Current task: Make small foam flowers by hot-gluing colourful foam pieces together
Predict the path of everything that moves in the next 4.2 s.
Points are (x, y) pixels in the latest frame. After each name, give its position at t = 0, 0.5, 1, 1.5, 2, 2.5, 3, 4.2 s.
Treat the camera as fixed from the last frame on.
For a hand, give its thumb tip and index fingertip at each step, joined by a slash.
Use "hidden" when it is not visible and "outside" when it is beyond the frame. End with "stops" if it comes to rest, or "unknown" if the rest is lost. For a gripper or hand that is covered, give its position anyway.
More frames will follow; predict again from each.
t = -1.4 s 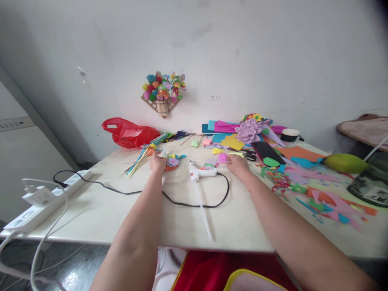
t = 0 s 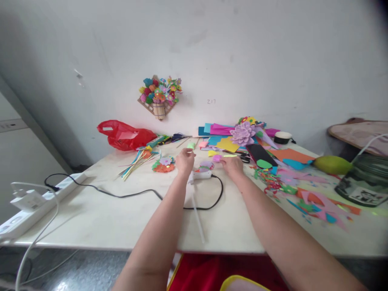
magenta foam flower cutout: (217, 158) (216, 155) (202, 153) (202, 156) (202, 157) stops
left hand: (191, 153)/(191, 150) (191, 155)/(191, 153) (203, 160)/(200, 145) (203, 160)/(202, 150) (207, 162)/(204, 152) (209, 163)/(205, 152) stops
right hand: (221, 161)/(220, 161) (223, 156)/(222, 155) (213, 154)/(211, 153) (213, 154)/(211, 157) (214, 154)/(212, 156) (214, 155)/(213, 158) stops

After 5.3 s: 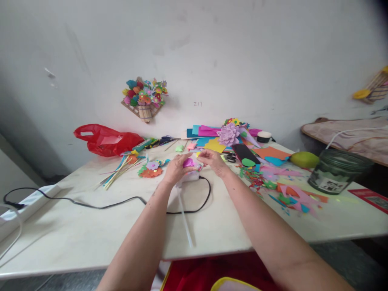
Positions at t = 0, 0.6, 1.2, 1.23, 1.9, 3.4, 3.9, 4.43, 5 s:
right hand: (198, 159)/(199, 158) (195, 166)/(194, 164) (196, 165)/(193, 165) (196, 165)/(193, 164) (196, 165)/(193, 165) (197, 157)/(196, 159) (200, 158)/(198, 156) (200, 156)/(201, 160) (200, 158)/(200, 157)

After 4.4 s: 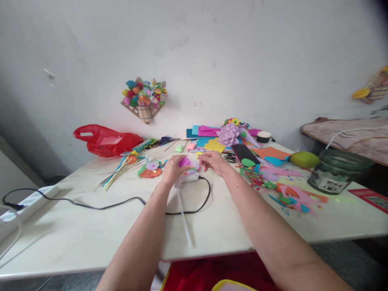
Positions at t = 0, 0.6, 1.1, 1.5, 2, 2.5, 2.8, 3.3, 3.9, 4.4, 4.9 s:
magenta foam flower cutout: (184, 162) (184, 162) (185, 162) (186, 163) (187, 162) (189, 163) (193, 160) (201, 160) (209, 161) stops
left hand: (192, 166)/(187, 157) (191, 165)/(186, 157) (193, 167)/(187, 157) (192, 168)/(187, 157) (194, 168)/(189, 157) (195, 169)/(191, 157) (196, 170)/(192, 155) (196, 167)/(190, 152) (187, 158)/(182, 151) stops

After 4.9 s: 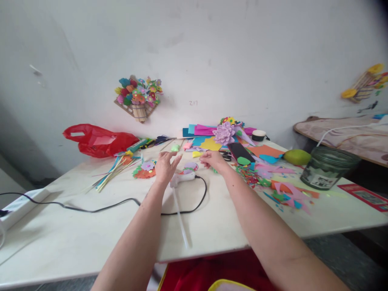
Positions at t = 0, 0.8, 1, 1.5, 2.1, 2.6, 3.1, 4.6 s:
left hand: (181, 156)/(178, 154) (181, 157)/(179, 155) (181, 157)/(179, 156) (184, 160)/(182, 158) (188, 180)/(187, 176) (188, 181)/(186, 177) (185, 181)/(184, 178) (188, 166)/(190, 161)
right hand: (200, 159)/(201, 159) (202, 156)/(200, 159) (198, 156)/(202, 162) (202, 156)/(200, 158) (199, 157)/(201, 161) (197, 164)/(198, 168) (194, 171)/(195, 172) (194, 171)/(194, 174)

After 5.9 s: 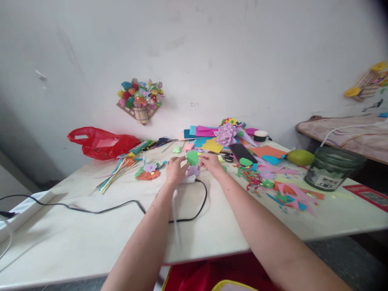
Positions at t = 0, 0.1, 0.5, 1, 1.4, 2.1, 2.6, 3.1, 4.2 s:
green foam flower cutout: (192, 158) (191, 159) (190, 160) (188, 159) stops

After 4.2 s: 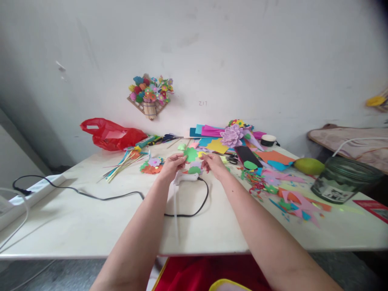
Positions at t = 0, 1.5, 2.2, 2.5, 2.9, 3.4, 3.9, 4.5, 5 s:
white hot glue gun: (184, 177) (184, 177) (184, 177) (184, 177) (184, 177) (184, 177) (184, 177) (180, 176) (188, 164)
green foam flower cutout: (191, 154) (190, 158) (186, 156) (186, 156) (182, 154) (182, 154) (180, 152) (173, 150) (169, 150)
left hand: (187, 158)/(186, 157) (185, 158)/(184, 157) (183, 156)/(181, 156) (182, 156)/(181, 156) (179, 154)/(177, 154) (180, 154)/(180, 154) (179, 153)/(177, 153) (173, 151)/(171, 153) (169, 151)/(167, 153)
right hand: (202, 154)/(201, 159) (202, 158)/(205, 164) (205, 160)/(205, 164) (204, 162)/(206, 163) (203, 161)/(207, 166) (207, 167)/(206, 168) (206, 165)/(205, 168) (191, 181)/(186, 172) (194, 169)/(196, 163)

